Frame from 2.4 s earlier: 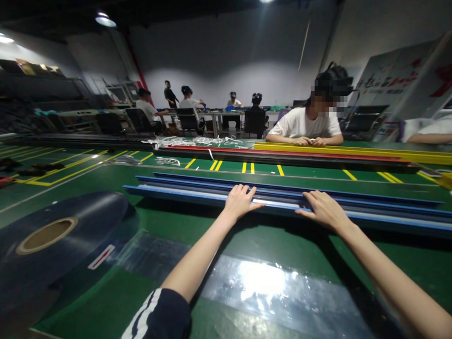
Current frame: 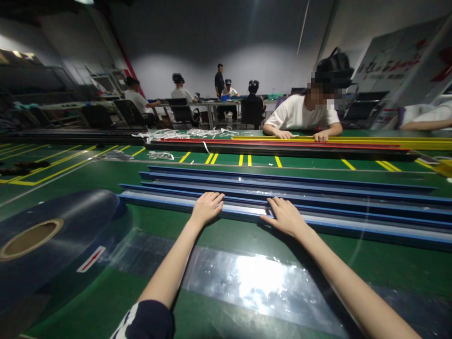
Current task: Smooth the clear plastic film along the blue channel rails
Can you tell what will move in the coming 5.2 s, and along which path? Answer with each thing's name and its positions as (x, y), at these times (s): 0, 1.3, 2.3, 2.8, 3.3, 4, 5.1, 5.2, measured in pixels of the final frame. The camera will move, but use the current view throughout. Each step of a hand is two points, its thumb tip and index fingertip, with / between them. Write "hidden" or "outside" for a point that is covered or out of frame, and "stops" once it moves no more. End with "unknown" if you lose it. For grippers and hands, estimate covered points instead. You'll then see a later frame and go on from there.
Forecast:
blue channel rail: (254, 211) (242, 210) (207, 205) (197, 204) (191, 202) (182, 203) stops
clear plastic film strip: (272, 282) (272, 282) (272, 282) (272, 282) (272, 282) (277, 282) (275, 245) (274, 238)
left hand: (222, 202)/(225, 196) (264, 205)/(263, 203) (228, 199)/(230, 197) (265, 208)/(265, 203) (250, 204)/(252, 200) (258, 224)/(254, 229) (229, 220)/(224, 228) (229, 216)/(221, 224)
right hand: (261, 215)/(268, 201) (270, 207)/(274, 208) (301, 207)/(303, 212) (273, 205)/(275, 208) (291, 206)/(292, 209) (290, 270)/(293, 260) (304, 226)/(301, 229) (305, 222)/(302, 224)

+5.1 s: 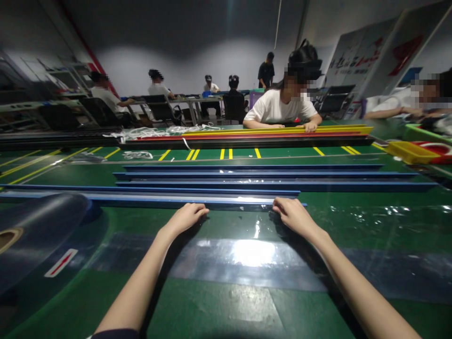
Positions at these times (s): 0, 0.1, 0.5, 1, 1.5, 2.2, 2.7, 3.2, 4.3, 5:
blue channel rail: (155, 198) (155, 198) (155, 198) (155, 198) (155, 198) (159, 197) (162, 198) (167, 202) (174, 206) (182, 205)
clear plastic film strip: (247, 224) (246, 218) (238, 198) (242, 196) (242, 195) (242, 199) (242, 193) (246, 193) (236, 195) (232, 195)
left hand: (208, 209)/(204, 218) (207, 206)/(201, 215) (197, 185)/(188, 189) (242, 201)/(243, 193) (254, 212)/(256, 198) (230, 206)/(226, 198) (253, 212)/(256, 200) (243, 206)/(242, 194) (257, 211)/(263, 199) (259, 212)/(265, 199)
right hand: (276, 207)/(274, 210) (276, 203)/(275, 205) (279, 190)/(277, 192) (263, 189)/(264, 190) (266, 190)/(264, 190) (281, 203)/(281, 202) (264, 217)/(260, 202) (278, 213)/(278, 199) (279, 213)/(275, 200) (279, 215)/(273, 202)

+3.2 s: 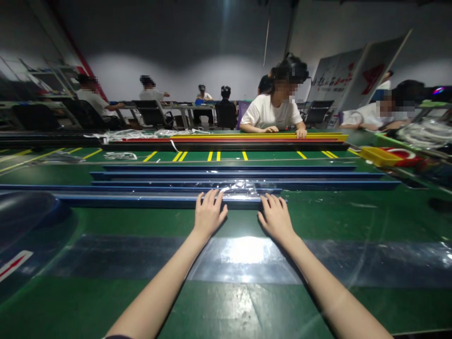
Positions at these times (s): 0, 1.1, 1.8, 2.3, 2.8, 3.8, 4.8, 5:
blue channel rail: (145, 199) (151, 201) (160, 201) stops
clear plastic film strip: (230, 191) (219, 193) (215, 193) (212, 192) (206, 190) (193, 192) (178, 194) (177, 195)
left hand: (226, 205)/(225, 193) (240, 209)/(247, 198) (242, 210)/(248, 197) (239, 207)/(242, 195) (240, 209)/(245, 197) (238, 202)/(236, 197) stops
right hand: (261, 211)/(261, 198) (261, 211)/(257, 198) (261, 212)/(255, 200) (266, 208)/(266, 199) (273, 205)/(270, 199) (284, 202)/(279, 198) stops

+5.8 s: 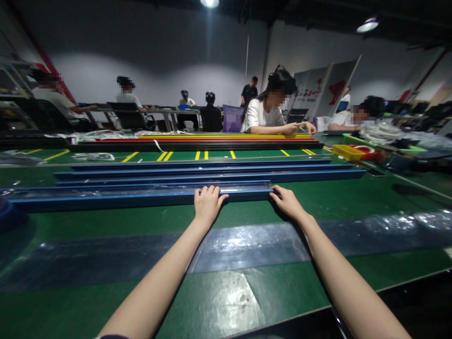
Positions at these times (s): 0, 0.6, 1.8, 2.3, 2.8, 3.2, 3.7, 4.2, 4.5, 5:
clear plastic film strip: (155, 190) (153, 191) (150, 192) (150, 191) (149, 192) stops
right hand: (271, 194)/(268, 192) (272, 194)/(268, 192) (272, 194)/(270, 192) (271, 194)/(271, 195) (268, 198)/(268, 190) (267, 199)/(267, 189) (268, 198)/(267, 189) (268, 199)/(268, 189) (267, 198)/(267, 189) (260, 194)/(261, 189)

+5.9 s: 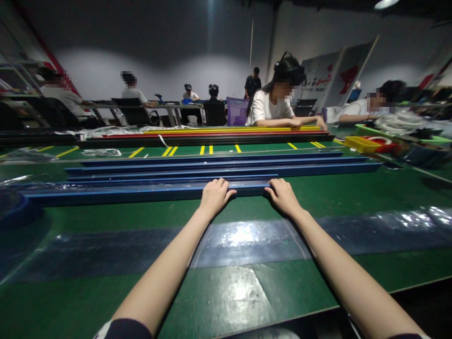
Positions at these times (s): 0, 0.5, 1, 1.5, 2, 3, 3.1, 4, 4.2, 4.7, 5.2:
left hand: (236, 192)/(228, 189) (236, 191)/(228, 189) (236, 191)/(228, 189) (236, 191)/(228, 189) (236, 191)/(227, 190) (236, 191)/(226, 191) (236, 192)/(226, 191) (235, 192)/(224, 191) (230, 191)/(220, 192) stops
right hand: (266, 188)/(268, 190) (271, 187)/(275, 183) (271, 190)/(274, 185) (273, 190)/(274, 183) (274, 188)/(275, 183) (279, 185)/(278, 183) (278, 185)/(278, 183) (275, 184)/(276, 182) (275, 183)/(275, 182) (278, 181)/(276, 182) (281, 178)/(277, 182)

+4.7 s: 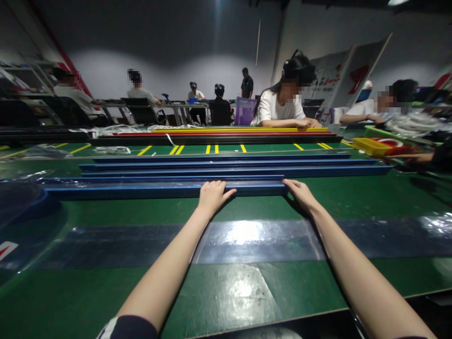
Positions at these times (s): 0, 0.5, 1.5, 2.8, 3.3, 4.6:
blue channel rail: (162, 189) (164, 189) (154, 190) (177, 192) stops
clear plastic film strip: (162, 185) (164, 185) (154, 185) (176, 187) stops
left hand: (236, 190)/(224, 191) (236, 190)/(225, 191) (218, 192)/(210, 191) (221, 196)/(213, 193) stops
right hand: (284, 181)/(282, 183) (287, 179)/(283, 183) (241, 192)/(238, 187) (281, 195)/(276, 194) (252, 195)/(252, 195) (253, 194)/(253, 195)

